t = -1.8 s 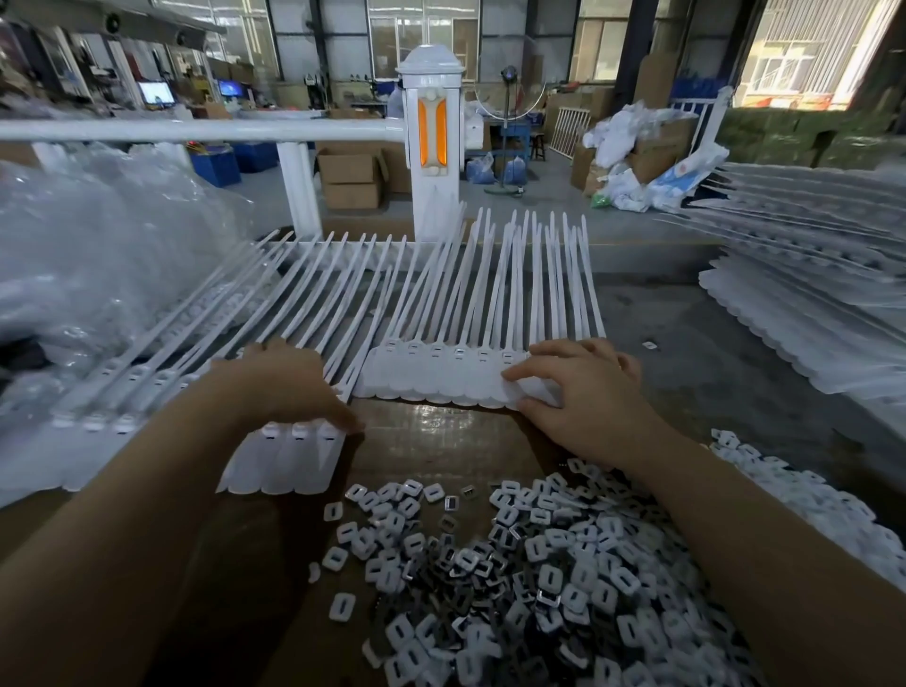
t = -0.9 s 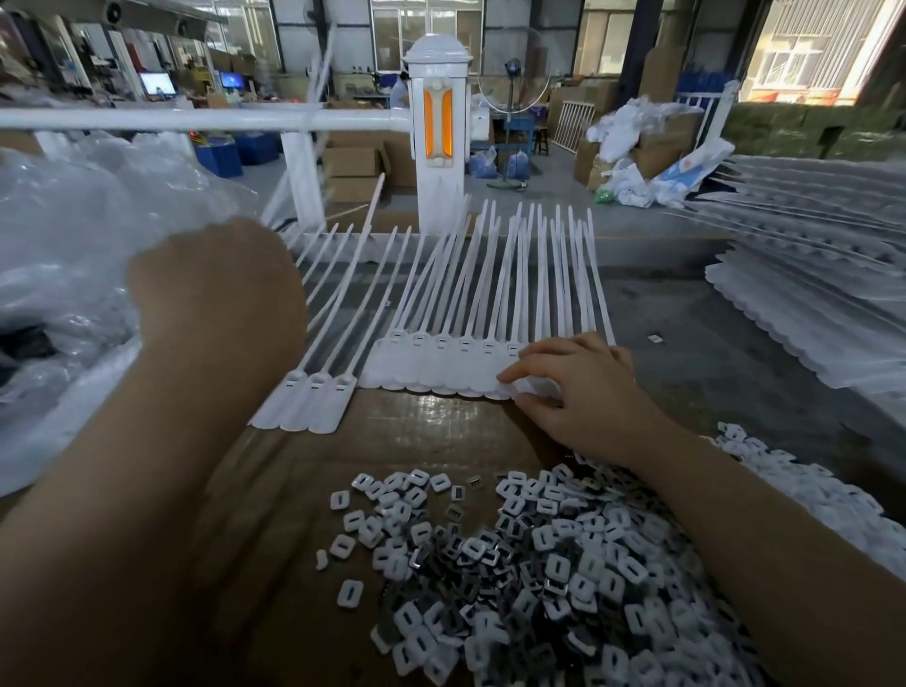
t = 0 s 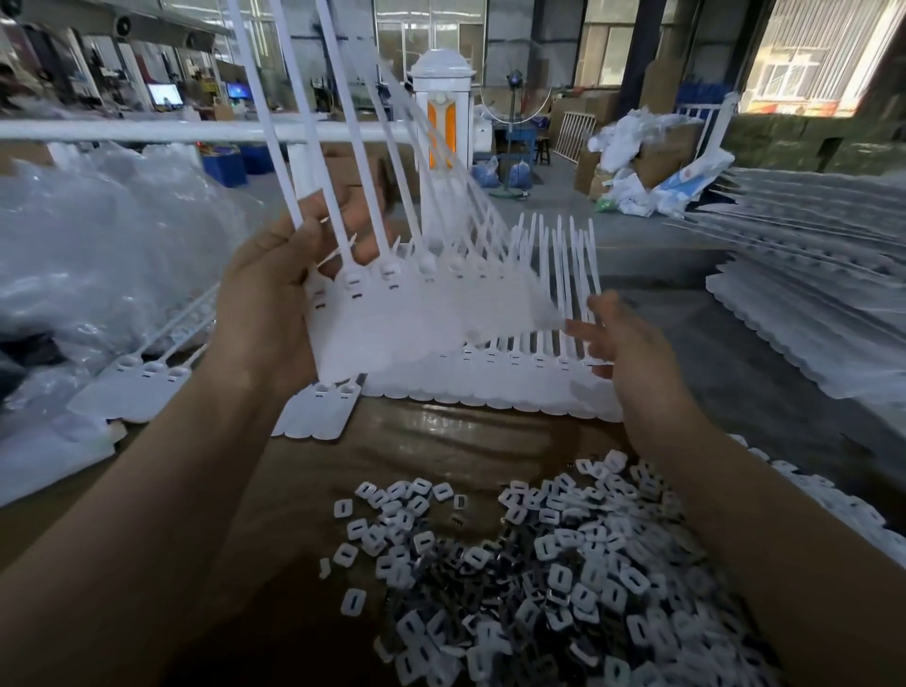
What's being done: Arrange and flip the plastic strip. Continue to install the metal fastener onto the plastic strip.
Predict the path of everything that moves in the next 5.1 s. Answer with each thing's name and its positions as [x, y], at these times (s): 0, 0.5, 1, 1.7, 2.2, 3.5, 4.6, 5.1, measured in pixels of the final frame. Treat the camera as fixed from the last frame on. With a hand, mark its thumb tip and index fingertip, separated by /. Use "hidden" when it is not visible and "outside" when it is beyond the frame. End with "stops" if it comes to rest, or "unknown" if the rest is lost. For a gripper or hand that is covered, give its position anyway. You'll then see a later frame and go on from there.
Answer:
white plastic strip of seal ties: [432, 255] [501, 335] [527, 356] [525, 375] [535, 382] [529, 446] stops
small metal fastener: hidden hidden hidden [459, 494] [453, 508] [448, 507] [472, 388] [418, 412]
left hand: [319, 230]/[358, 189] [392, 313]/[423, 307] [436, 373]/[413, 385] [447, 409]/[439, 351] [450, 410]/[446, 364] [450, 398]/[446, 380] [462, 383]/[465, 390] [421, 400]/[415, 404]
right hand: [608, 287]/[581, 297] [624, 334]/[621, 329] [485, 436]/[464, 410] [460, 503]/[445, 484] [447, 514]/[440, 498] [444, 499]/[445, 494] [479, 381]/[477, 389] [482, 397]/[480, 403]

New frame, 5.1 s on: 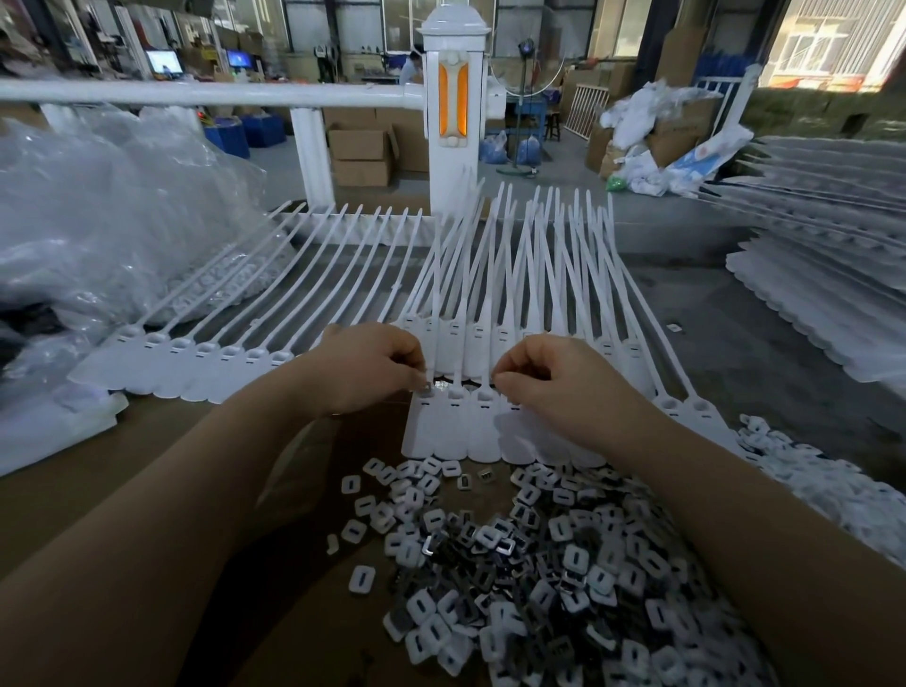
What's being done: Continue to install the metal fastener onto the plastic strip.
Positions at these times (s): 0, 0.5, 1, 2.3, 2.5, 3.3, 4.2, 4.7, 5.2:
small metal fastener: hidden hidden hidden hidden [452, 532] [473, 379] [483, 367] [470, 364] [460, 392]
left hand: [430, 375]/[424, 379] [438, 386]/[422, 395] [425, 377]/[421, 384] [428, 366]/[427, 370] [430, 353]/[431, 355] [469, 372]/[481, 393] [481, 370]/[481, 373] [466, 356]/[469, 369] [464, 379]/[454, 390]
right hand: [494, 373]/[492, 379] [495, 372]/[491, 378] [497, 371]/[490, 375] [445, 535]/[433, 514] [450, 522]/[445, 513] [480, 379]/[479, 381] [486, 362]/[485, 379] [490, 353]/[490, 367] [499, 368]/[492, 373]

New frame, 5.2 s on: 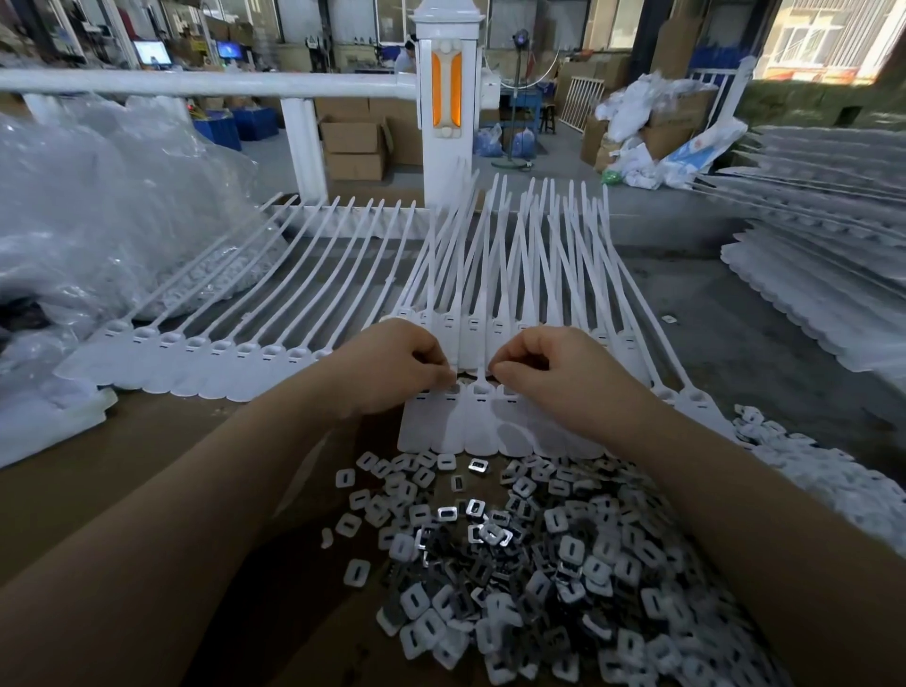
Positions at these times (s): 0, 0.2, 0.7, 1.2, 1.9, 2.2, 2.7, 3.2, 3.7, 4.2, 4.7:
small metal fastener: [478, 465] [478, 465] [478, 465] [478, 467] [468, 373] [469, 372] [484, 353] [484, 347] [486, 344] [488, 356] [483, 383]
left hand: [458, 372]/[448, 383] [462, 379]/[450, 383] [478, 387]/[472, 381] [485, 464]/[493, 455] [471, 360]/[471, 382] [474, 364]/[473, 384] [479, 358]/[482, 370] [480, 355]/[480, 359] [475, 341]/[481, 350] [485, 347]/[484, 359] [487, 367]/[475, 379]
right hand: [493, 361]/[486, 365] [493, 360]/[485, 366] [496, 355]/[488, 364] [495, 358]/[487, 365] [476, 376]/[473, 358] [471, 370]/[475, 365] [488, 351]/[489, 363] [493, 342]/[493, 343] [495, 340]/[491, 353] [491, 346]/[489, 359] [514, 333]/[508, 340]

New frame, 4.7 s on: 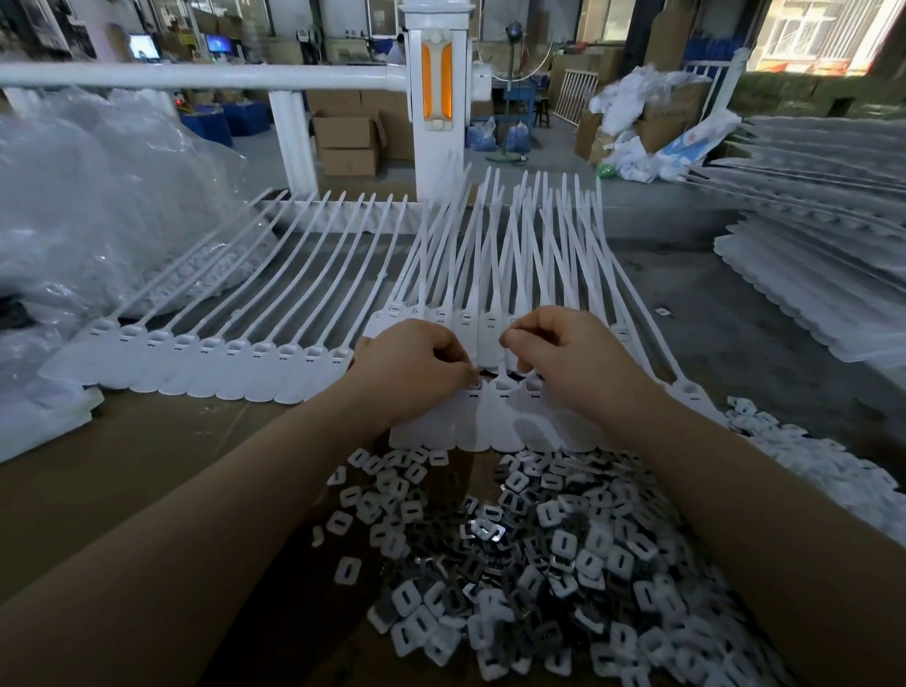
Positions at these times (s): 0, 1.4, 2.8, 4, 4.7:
small white plastic cap: hidden hidden [470, 342] [416, 381] [415, 385]
left hand: [480, 363]/[468, 375] [462, 360]/[475, 362] [460, 335]/[463, 338] [416, 371]/[406, 378] [422, 380]/[402, 382]
right hand: [507, 328]/[501, 336] [481, 355]/[479, 360] [483, 345]/[475, 339] [474, 370]/[472, 372] [443, 448]/[435, 440]

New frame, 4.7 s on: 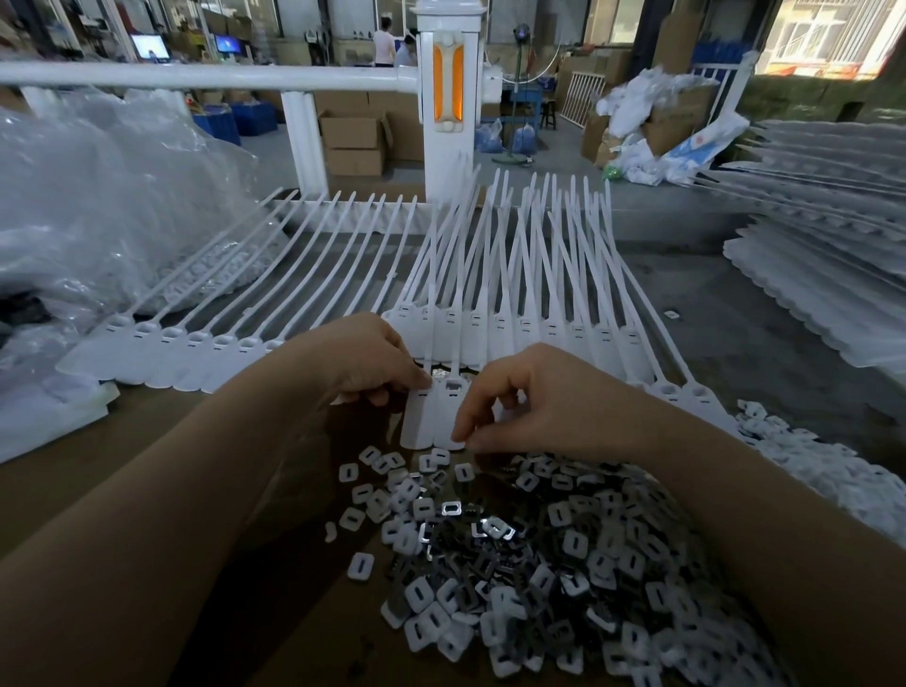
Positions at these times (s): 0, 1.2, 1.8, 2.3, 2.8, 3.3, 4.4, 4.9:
small white plastic cap: [464, 472] [485, 357] [453, 375] [454, 380] [456, 383] [456, 385] hidden hidden
small white plastic cap: hidden hidden hidden hidden hidden hidden [445, 461] [490, 355]
left hand: [433, 378]/[413, 380] [484, 351]/[485, 355] [456, 362]/[452, 367] [460, 372]/[450, 374] [462, 377]/[452, 378] [461, 382]/[447, 382] [458, 384]/[448, 378] [480, 348]/[481, 349]
right hand: [456, 445]/[448, 437] [487, 358]/[488, 332] [495, 352]/[492, 346] [494, 358]/[489, 352] [494, 360]/[490, 353] [491, 363]/[490, 357] [441, 462]/[425, 450] [493, 349]/[491, 348]

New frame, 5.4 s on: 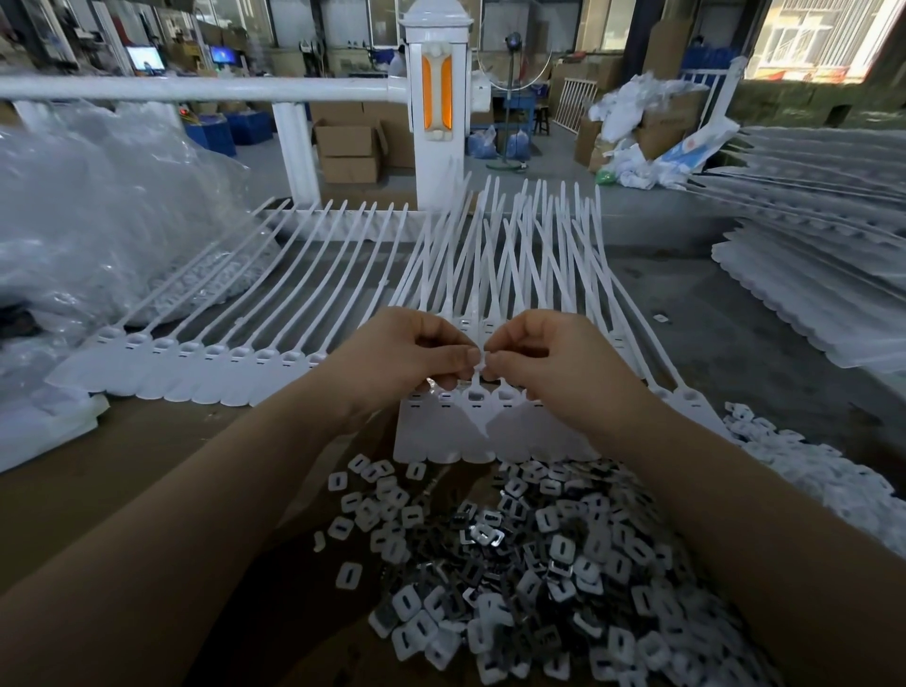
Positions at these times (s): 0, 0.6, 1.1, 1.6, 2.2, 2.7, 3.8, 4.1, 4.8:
white plastic strip of seal ties: [532, 415] [532, 415] [532, 415] [532, 415] [532, 415] [532, 415] [493, 365] [493, 326] [493, 326]
small white plastic cap: [480, 360] [475, 385] [475, 389] [476, 391] [475, 392] [476, 395] hidden hidden hidden
small metal fastener: hidden hidden hidden hidden hidden hidden [430, 514] [454, 410] [480, 360]
left hand: [479, 356]/[476, 362] [477, 378]/[468, 386] [476, 380]/[466, 385] [482, 387]/[470, 389] [481, 385]/[470, 392] [482, 397]/[468, 373] [438, 384]/[430, 368] [450, 327]/[447, 332] [480, 369]/[481, 373]
right hand: [485, 356]/[485, 351] [495, 366]/[487, 362] [489, 367]/[485, 360] [488, 369]/[485, 361] [489, 367]/[485, 359] [490, 367]/[483, 359] [429, 504]/[415, 497] [451, 402]/[450, 406] [478, 361]/[473, 347]

